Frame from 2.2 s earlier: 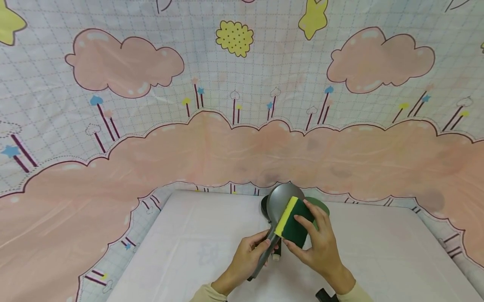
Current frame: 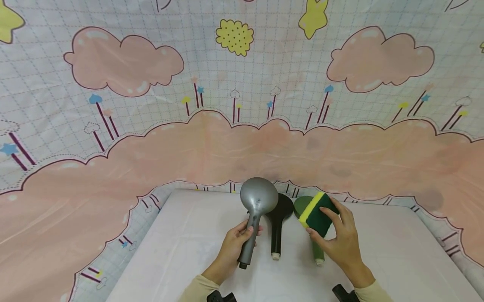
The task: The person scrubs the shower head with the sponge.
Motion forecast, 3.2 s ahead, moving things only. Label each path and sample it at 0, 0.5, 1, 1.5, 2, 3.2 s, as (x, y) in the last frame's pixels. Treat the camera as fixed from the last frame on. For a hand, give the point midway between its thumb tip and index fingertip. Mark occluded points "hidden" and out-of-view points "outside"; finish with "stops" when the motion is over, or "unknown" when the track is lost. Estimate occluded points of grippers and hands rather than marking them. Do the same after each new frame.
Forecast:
gray shower head: (256, 213) (247, 210) (244, 211) (243, 214) (245, 216) (245, 218)
green and yellow sponge: (318, 214) (331, 222) (343, 230) (346, 235) (351, 239) (342, 249)
left hand: (250, 223) (241, 220) (239, 220) stops
right hand: (310, 219) (319, 226) (332, 234) (335, 237) (340, 239) (332, 247)

